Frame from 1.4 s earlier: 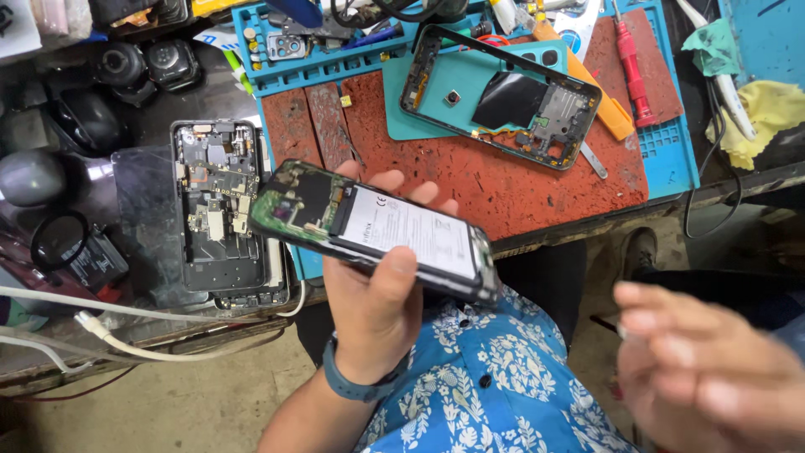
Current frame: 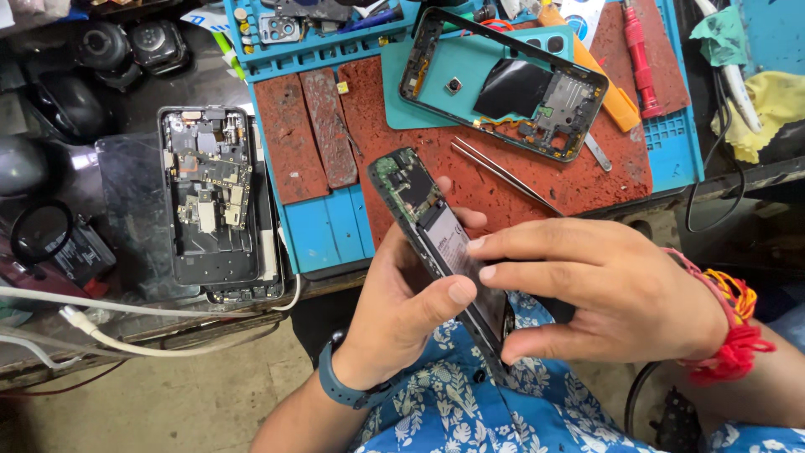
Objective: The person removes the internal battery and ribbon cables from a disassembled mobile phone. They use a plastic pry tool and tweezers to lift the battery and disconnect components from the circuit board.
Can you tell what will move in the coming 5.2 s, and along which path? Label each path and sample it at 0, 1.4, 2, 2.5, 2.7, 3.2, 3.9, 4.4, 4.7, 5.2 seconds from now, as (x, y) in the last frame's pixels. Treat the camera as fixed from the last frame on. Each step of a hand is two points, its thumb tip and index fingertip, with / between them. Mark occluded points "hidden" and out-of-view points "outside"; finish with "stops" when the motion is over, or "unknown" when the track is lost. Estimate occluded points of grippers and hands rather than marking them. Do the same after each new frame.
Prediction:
opened smartphone with green circuit board: (443, 262) (392, 244) (392, 247) (392, 244) (388, 247) (386, 239) (393, 237) (398, 245) (393, 240) (390, 244)
phone battery with white label: (460, 271) (427, 240) (426, 242) (426, 239) (421, 242) (420, 238) (429, 236) (434, 242) (428, 237) (426, 232)
metal tweezers: (509, 177) (621, 283) (628, 294) (617, 306) (608, 304) (631, 293) (632, 279) (622, 260) (568, 359) (559, 346)
left hand: (462, 287)/(445, 187) (425, 316)/(366, 182) (422, 322)/(370, 187) (421, 314)/(368, 185) (417, 322)/(367, 188) (408, 306)/(357, 179) (418, 303)/(364, 181) (434, 315)/(374, 179) (418, 310)/(366, 184) (413, 294)/(357, 194)
right hand: (510, 360)/(490, 271) (571, 286)/(587, 266) (565, 297)/(585, 282) (555, 301)/(577, 287) (546, 308)/(561, 292) (572, 293)/(588, 281) (558, 294)/(573, 281) (565, 285)/(572, 273) (537, 349)/(529, 308) (525, 333)/(519, 328)

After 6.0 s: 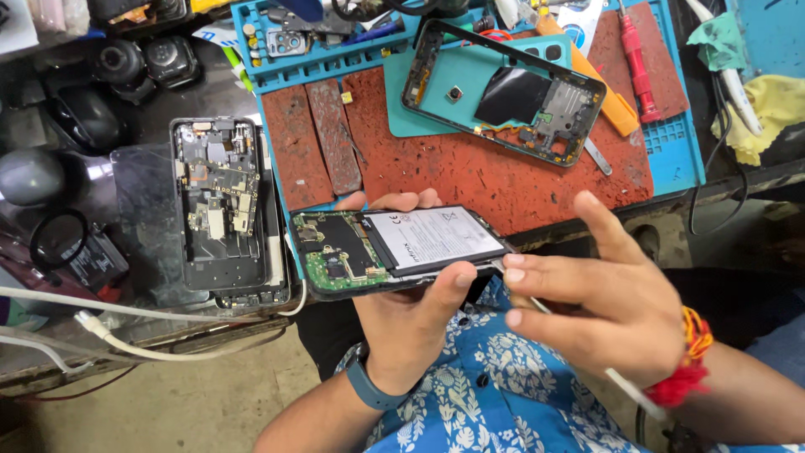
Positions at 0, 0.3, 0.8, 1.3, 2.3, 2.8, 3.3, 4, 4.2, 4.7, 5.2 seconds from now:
opened smartphone with green circuit board: (398, 249) (395, 246) (400, 247) (397, 252) (403, 283) (465, 308) (487, 319) (488, 325) stops
phone battery with white label: (433, 238) (431, 233) (443, 234) (436, 240) (423, 285) (485, 317) (507, 328) (507, 334) stops
metal tweezers: (579, 340) (552, 348) (552, 348) (592, 355) (502, 175) (495, 168) stops
left hand: (463, 269)/(363, 196) (455, 272)/(359, 199) (478, 268)/(370, 196) (468, 263)/(368, 198) (376, 280)/(409, 198) (447, 297)/(477, 233) (485, 328)/(503, 223) (486, 351)/(507, 226) (481, 348)/(508, 226) stops
right hand: (522, 302)/(518, 314) (509, 303)/(498, 312) (512, 315)/(507, 319) (525, 320)/(527, 328) (504, 200)/(501, 160) (544, 387)/(473, 298) (554, 369)/(499, 309) (562, 397)/(509, 336) (554, 393)/(505, 339) stops

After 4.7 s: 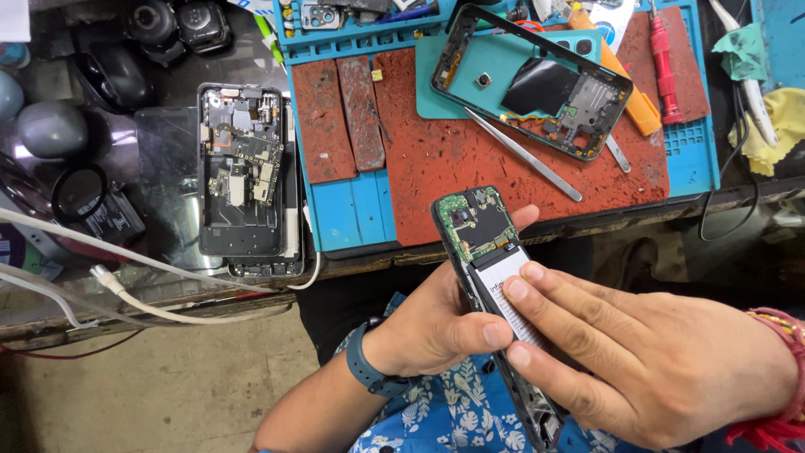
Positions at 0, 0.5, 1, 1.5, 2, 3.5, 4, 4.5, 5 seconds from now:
opened smartphone with green circuit board: (501, 312) (499, 314) (502, 318) (502, 320) (504, 322) (511, 330) (514, 334) stops
phone battery with white label: (521, 321) (522, 322) (527, 324) (529, 327) (533, 330) (541, 336) (546, 343) (555, 352) (560, 355)
left hand: (499, 330)/(527, 217) (498, 335)/(527, 215) (498, 340)/(531, 219) (499, 344)/(529, 224) (497, 352)/(527, 225) (501, 365)/(536, 234) (498, 370)/(542, 238) (495, 382)/(547, 248) (495, 384)/(545, 254)
right hand: (567, 379)/(523, 326) (570, 381)/(524, 329) (568, 402)/(522, 337) (579, 404)/(526, 342) (584, 411)/(532, 349) (591, 415)/(539, 360) (595, 420)/(540, 370) (609, 419)/(547, 383) (612, 412)/(546, 390)

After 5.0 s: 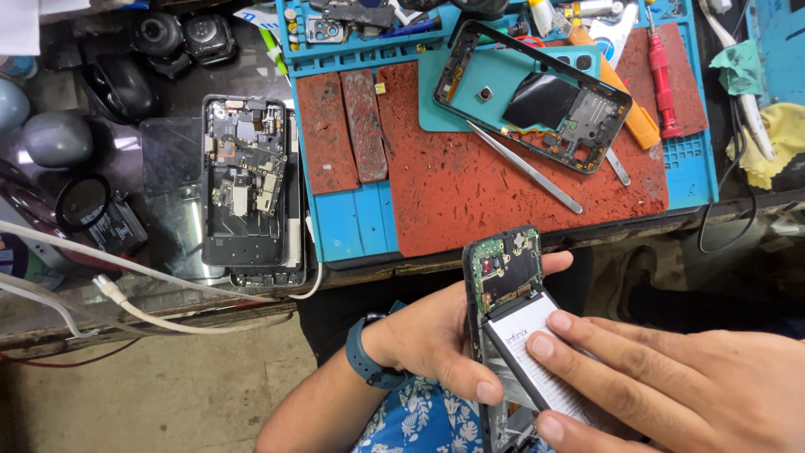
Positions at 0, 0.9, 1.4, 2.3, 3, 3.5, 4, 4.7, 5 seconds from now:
opened smartphone with green circuit board: (513, 350) (505, 348) (495, 323) (433, 264) (465, 289) (465, 313) (447, 318) (402, 317) (370, 322)
phone battery with white label: (560, 370) (559, 368) (567, 304) (479, 250) (512, 286) (577, 293) (683, 224) (558, 216) (528, 187)
left hand: (495, 399)/(545, 266) (487, 401)/(545, 271) (482, 354)/(521, 221) (444, 279)/(437, 186) (491, 337)/(482, 210) (474, 361)/(505, 220) (427, 352)/(499, 223) (364, 346)/(442, 217) (333, 348)/(403, 223)
right hand: (612, 427)/(546, 406) (605, 430)/(581, 399) (620, 326)/(692, 287) (580, 327)/(528, 308) (524, 358)/(521, 296) (657, 363)/(631, 274) (701, 230)/(758, 182) (613, 223)/(588, 186) (565, 196)/(551, 167)

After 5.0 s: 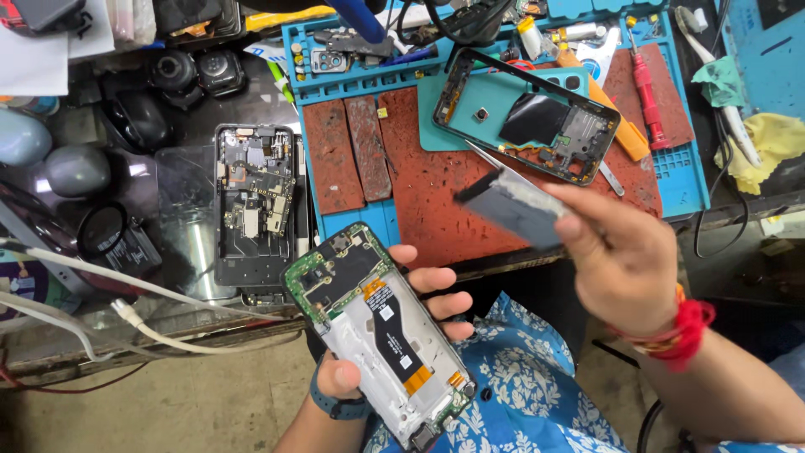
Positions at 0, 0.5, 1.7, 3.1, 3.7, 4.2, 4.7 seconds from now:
opened smartphone with green circuit board: (379, 337) (349, 331) (362, 329) (392, 324) (460, 342) (466, 347) (460, 337)
phone battery with white label: (522, 209) (480, 218) (472, 225) stops
left hand: (345, 361)/(408, 245) (317, 362)/(372, 252) (336, 358)/(395, 244) (375, 367)/(437, 237) (449, 409)/(496, 282) (454, 411)/(504, 328) (443, 393)/(497, 268)
right hand: (557, 216)/(542, 190) (472, 289)/(464, 226) (469, 315)/(489, 194) (499, 280)/(501, 243) (478, 321)/(483, 292) (490, 331)/(497, 303) (486, 333)/(486, 315)

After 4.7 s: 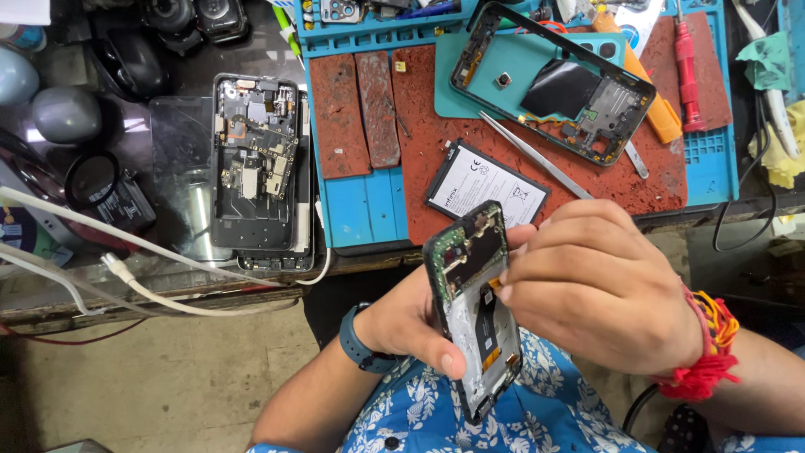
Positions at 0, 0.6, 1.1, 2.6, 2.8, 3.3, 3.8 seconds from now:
opened smartphone with green circuit board: (474, 310) (434, 269) (439, 265) (452, 257) (446, 257) (454, 260) (459, 240)
left hand: (455, 367)/(517, 238) (414, 298)/(474, 181) (418, 290)/(475, 177) (441, 279)/(481, 177) (434, 279)/(477, 174) (442, 285)/(488, 181) (473, 286)/(481, 165)
right hand: (505, 307)/(508, 288) (558, 326)/(602, 326) (537, 350)/(526, 323) (520, 300)/(561, 307) (526, 312)/(547, 310) (548, 338)/(531, 312) (537, 309)/(539, 269)

